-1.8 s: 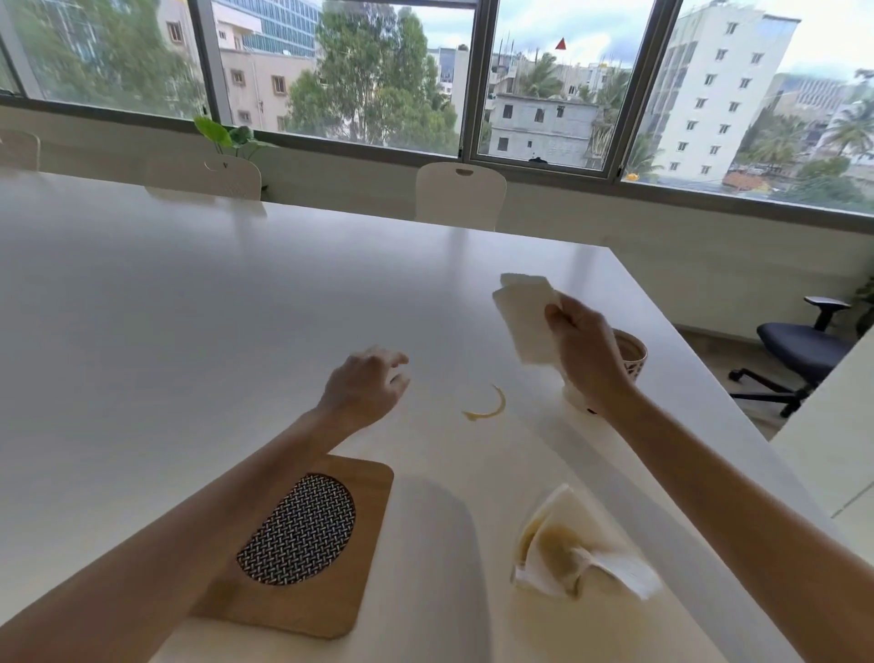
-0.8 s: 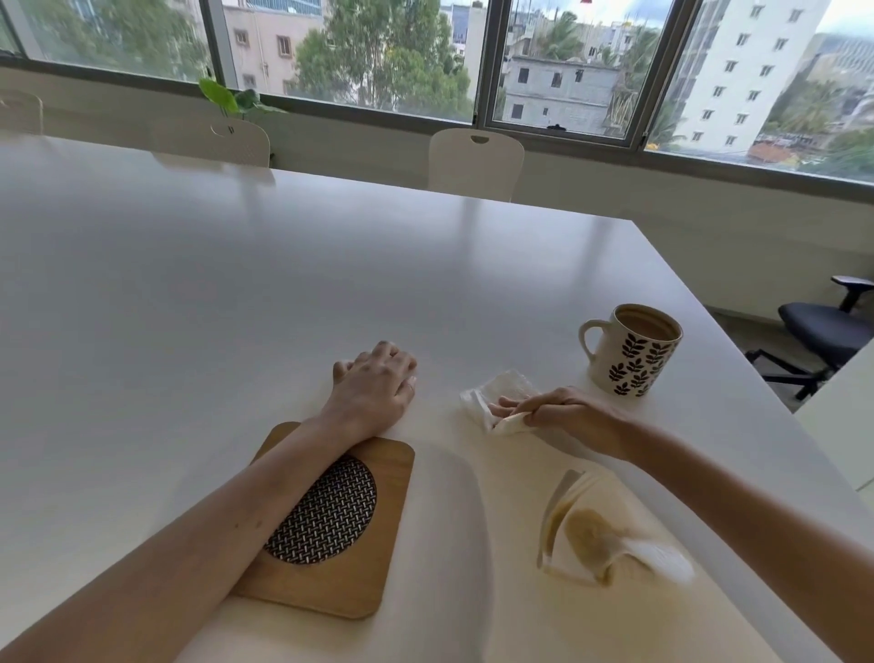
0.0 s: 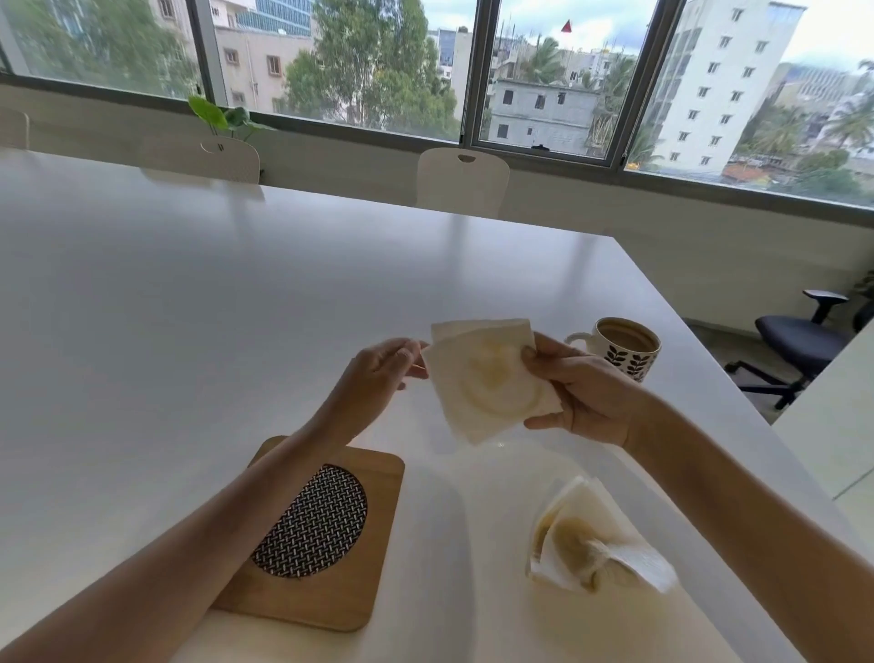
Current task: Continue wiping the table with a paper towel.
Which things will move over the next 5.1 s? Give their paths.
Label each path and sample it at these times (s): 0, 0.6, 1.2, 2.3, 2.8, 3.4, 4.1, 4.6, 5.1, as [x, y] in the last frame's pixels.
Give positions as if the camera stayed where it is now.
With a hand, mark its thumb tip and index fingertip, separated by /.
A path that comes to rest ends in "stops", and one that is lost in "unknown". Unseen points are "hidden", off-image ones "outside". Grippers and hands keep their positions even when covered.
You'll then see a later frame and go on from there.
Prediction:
white paper towel, lightly stained: [486, 376] [479, 395] [516, 355] [499, 346] [496, 392] [453, 368] [501, 345] [558, 383] [756, 507]
left hand: [415, 346]/[436, 355] [463, 374]/[459, 382] [396, 383]/[397, 367] [395, 384]/[399, 375] [395, 385]/[400, 374] [396, 386]/[400, 374] [397, 386]/[403, 363] [398, 391]/[406, 372] [635, 535]/[571, 460]
right hand: [523, 359]/[492, 339] [505, 379]/[484, 339] [518, 349]/[524, 351] [514, 372]/[495, 364] [542, 409]/[484, 398] [471, 404]/[446, 384] [516, 377]/[502, 373] [598, 401]/[538, 364] [783, 542]/[758, 485]

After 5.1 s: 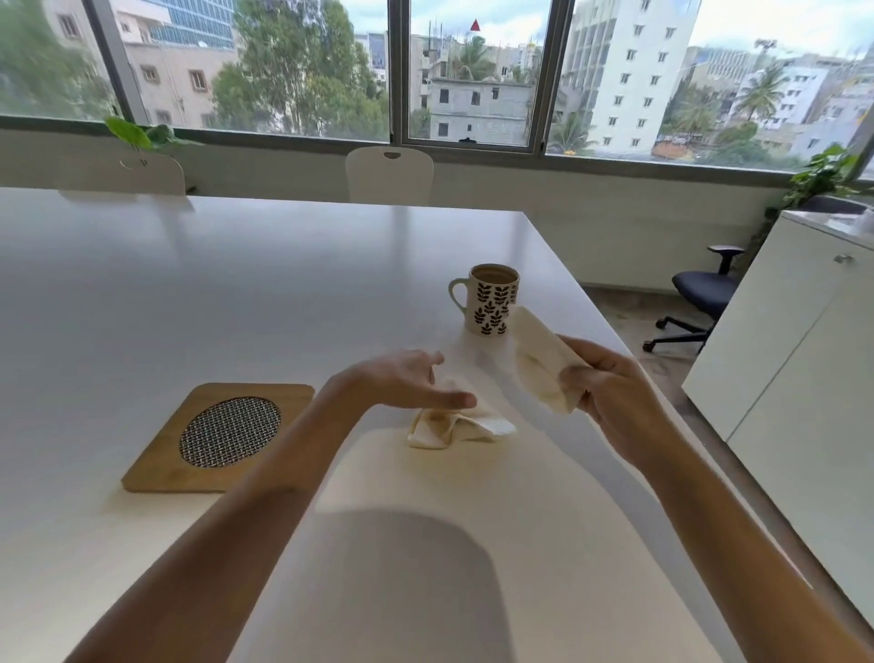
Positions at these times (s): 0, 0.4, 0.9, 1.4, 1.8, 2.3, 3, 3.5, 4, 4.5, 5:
white paper towel, lightly stained: [542, 360] [551, 379] [543, 392] [527, 397] [510, 404] [500, 406] [365, 479] [504, 396] [382, 419] [494, 399] [395, 462]
brown-soaked crumpled paper towel: [453, 425] [472, 420] [430, 366] [334, 346] [335, 345] [337, 348] stops
left hand: [473, 398]/[444, 367] [481, 440]/[444, 419] [428, 362]/[430, 360] [330, 349]/[333, 350] [329, 345]/[331, 345] [334, 347]/[335, 349] stops
right hand: [564, 381]/[538, 342] [573, 405]/[551, 362] [568, 408]/[540, 362] [511, 421]/[504, 402] [497, 428]/[485, 417] [499, 427]/[502, 394] [393, 509]/[358, 465] [517, 405]/[509, 394] [413, 431]/[363, 420] [513, 402]/[488, 393] [432, 486]/[375, 470]

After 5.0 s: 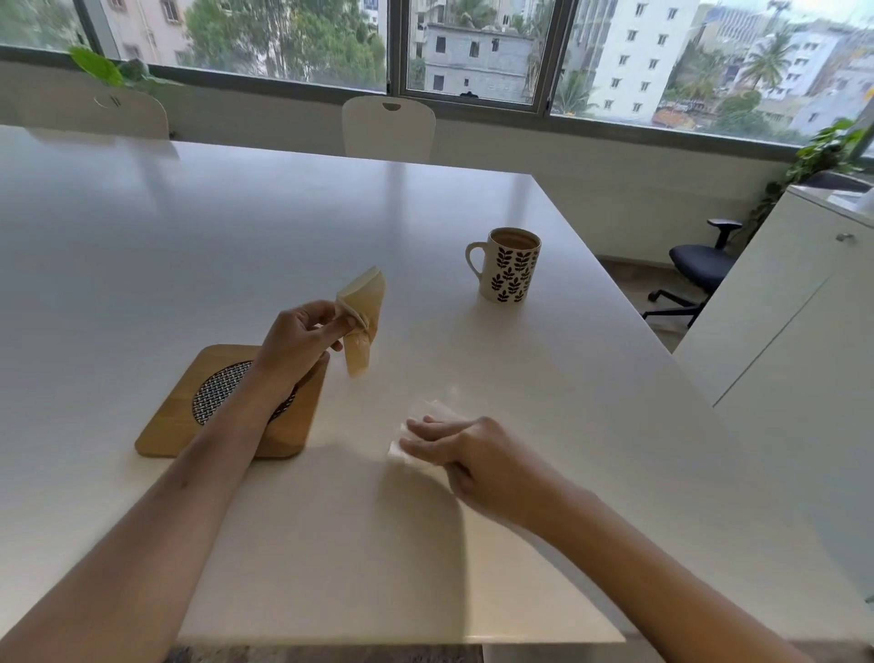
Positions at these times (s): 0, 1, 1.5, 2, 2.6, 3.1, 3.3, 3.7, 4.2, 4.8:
white paper towel, lightly stained: [421, 431] [383, 466] [414, 357] [560, 361] [365, 476] [514, 340] [524, 331] [375, 391] [401, 310] [397, 389]
brown-soaked crumpled paper towel: [361, 316] [362, 316] [352, 315] [354, 314] [351, 312] [345, 305] [345, 304] [332, 297] stops
left hand: [357, 315]/[359, 316] [360, 316]/[361, 319] [349, 316]/[352, 317] [351, 315]/[354, 317] [349, 311]/[352, 313] [340, 306]/[345, 305] [340, 305]/[344, 305] [329, 301]/[335, 299] stops
right hand: [459, 455]/[401, 439] [418, 472]/[371, 463] [446, 360]/[413, 354] [590, 368]/[558, 352] [405, 481]/[355, 472] [525, 341]/[506, 337] [536, 325]/[522, 322] [398, 391]/[372, 386] [421, 310]/[397, 308] [446, 390]/[389, 391]

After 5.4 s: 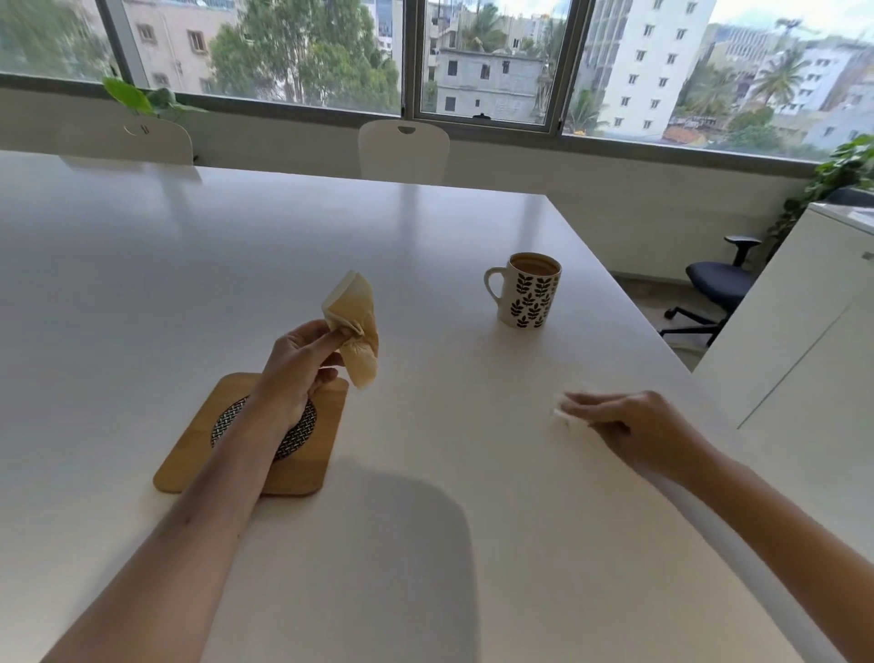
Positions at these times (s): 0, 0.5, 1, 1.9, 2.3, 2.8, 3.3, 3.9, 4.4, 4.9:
white paper towel, lightly stained: [565, 409] [459, 397] [533, 431] [417, 466] [538, 444] [546, 471] [614, 400] [480, 463] [519, 372] [440, 371]
right hand: [592, 423]/[560, 405] [485, 407]/[452, 404] [556, 445]/[526, 431] [470, 474]/[413, 468] [547, 446]/[519, 419] [561, 462]/[547, 452] [633, 425]/[627, 383] [479, 515]/[464, 492] [534, 395]/[525, 398] [462, 389]/[439, 388]

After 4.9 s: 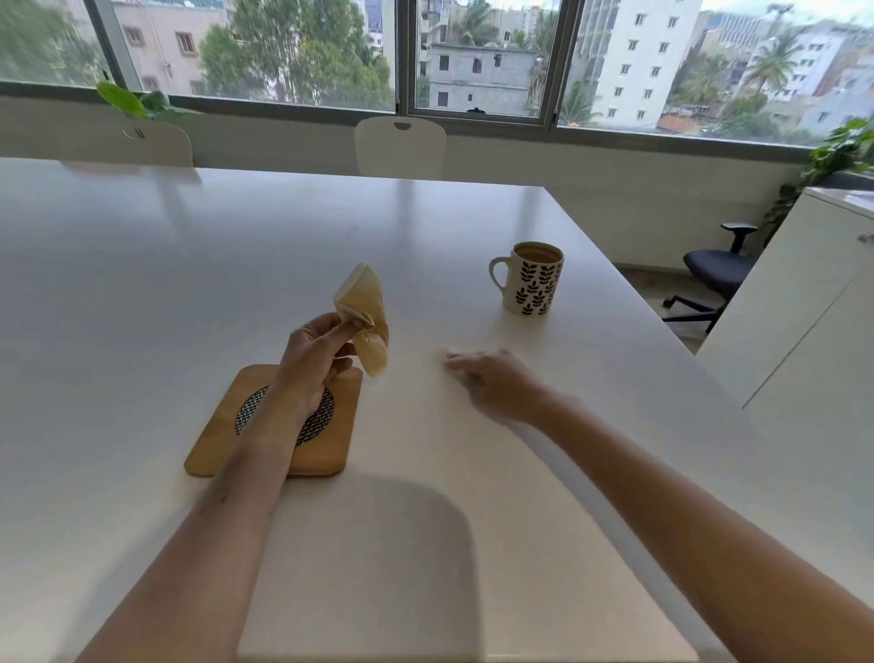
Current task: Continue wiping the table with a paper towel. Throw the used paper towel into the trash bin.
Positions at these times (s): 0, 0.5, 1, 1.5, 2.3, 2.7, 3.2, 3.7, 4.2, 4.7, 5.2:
white paper towel, lightly stained: [453, 358] [558, 384] [473, 386] [498, 338] [498, 345] [549, 382] [504, 377] [518, 346] [519, 390] [565, 405] [635, 426]
brown-soaked crumpled paper towel: [363, 317] [366, 318] [367, 318] [367, 316] [368, 321] [370, 318] [400, 314] hidden hidden hidden hidden
left hand: [363, 321]/[365, 318] [365, 321]/[367, 316] [365, 320]/[367, 317] [366, 320]/[371, 316] [363, 318]/[369, 317] [362, 320]/[368, 320] [394, 317]/[401, 315] [479, 352]/[504, 345] [529, 417]/[512, 370] [541, 446]/[531, 359] [687, 469]/[665, 450]
right hand: [475, 374]/[453, 374] [576, 404]/[561, 401] [499, 403]/[471, 394] [498, 347]/[498, 360] [510, 354]/[493, 352] [559, 391]/[548, 396] [530, 386]/[506, 363] [540, 344]/[499, 335] [518, 456]/[531, 365] [557, 454]/[573, 421] [689, 460]/[717, 445]

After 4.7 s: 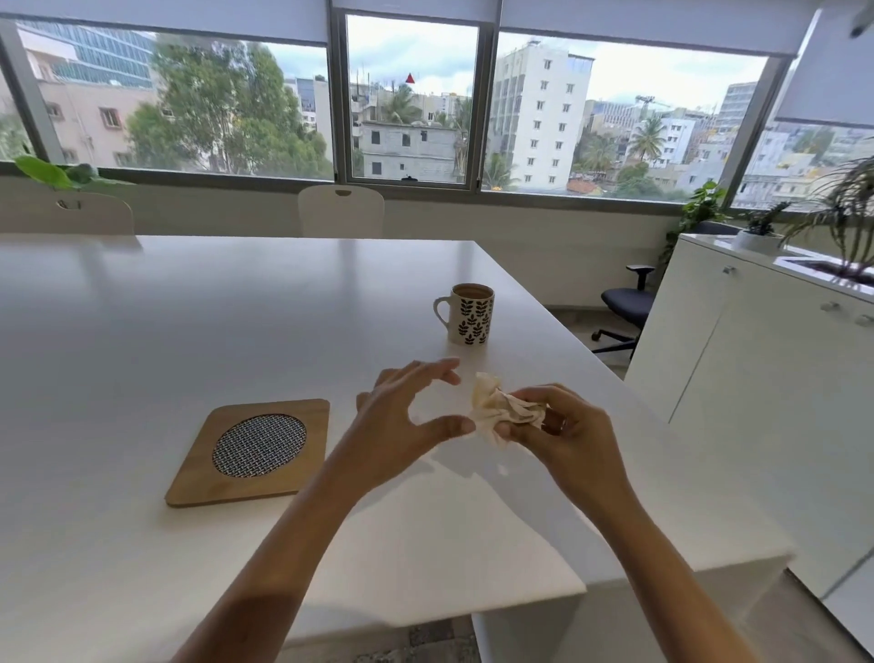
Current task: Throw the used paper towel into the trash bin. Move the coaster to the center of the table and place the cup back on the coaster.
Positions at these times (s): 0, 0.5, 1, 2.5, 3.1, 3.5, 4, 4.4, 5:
white paper towel, lightly stained: [503, 407] [558, 417] [746, 428] outside outside hidden hidden hidden hidden
square wooden coaster with mesh center: [258, 446] [258, 446] [258, 446] [258, 446] [258, 446] [258, 446] [258, 446] [263, 447] [285, 440]
left hand: [481, 421]/[468, 361] [585, 425]/[571, 417] [817, 460]/[809, 448] [764, 620]/[766, 622] outside [764, 450]/[774, 443] [459, 407]/[461, 406] [266, 421]/[240, 406] [269, 414]/[248, 411]
right hand: [495, 432]/[504, 402] [588, 420]/[605, 408] [854, 458]/[829, 427] [834, 646]/[823, 630] outside/[869, 509] [799, 426]/[769, 436] [527, 424]/[523, 432] [362, 422]/[355, 411] [330, 418]/[323, 409]

